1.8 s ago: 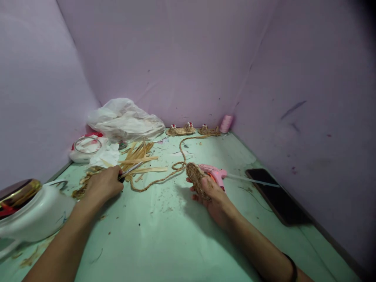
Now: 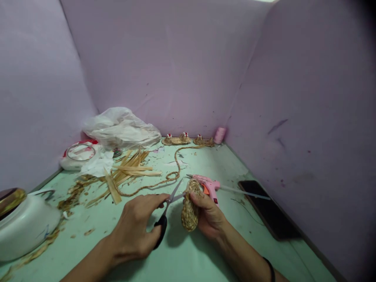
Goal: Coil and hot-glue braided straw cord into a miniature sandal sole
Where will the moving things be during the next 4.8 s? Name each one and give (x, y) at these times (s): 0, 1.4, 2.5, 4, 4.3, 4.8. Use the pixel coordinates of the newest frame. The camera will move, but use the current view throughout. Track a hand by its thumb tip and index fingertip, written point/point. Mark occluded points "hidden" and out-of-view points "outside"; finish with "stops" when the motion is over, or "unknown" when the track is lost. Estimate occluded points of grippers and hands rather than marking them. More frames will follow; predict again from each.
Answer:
black-handled scissors: (168, 204) (172, 207) (175, 208) (157, 188) (159, 193) (167, 203)
coiled straw sandal sole: (191, 205) (188, 209) (190, 212) (179, 201) (181, 198) (192, 202)
left hand: (158, 219)/(169, 198) (159, 226)/(168, 201) (157, 228)/(170, 203) (161, 203)/(158, 187) (170, 203)/(161, 189) (162, 219)/(168, 203)
right hand: (189, 197)/(187, 193) (185, 204)/(186, 197) (186, 204)/(186, 197) (192, 185)/(169, 197) (182, 201)/(179, 191) (189, 194)/(191, 189)

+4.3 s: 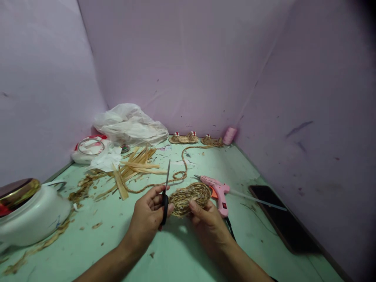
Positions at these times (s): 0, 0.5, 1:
black-handled scissors: (166, 193) (173, 204) (175, 207)
coiled straw sandal sole: (189, 199) (200, 204) (199, 205)
left hand: (177, 203)/(167, 188) (168, 220)/(174, 203) (163, 222)/(173, 197)
right hand: (191, 203)/(187, 192) (197, 196)/(199, 191) (198, 196)/(198, 190)

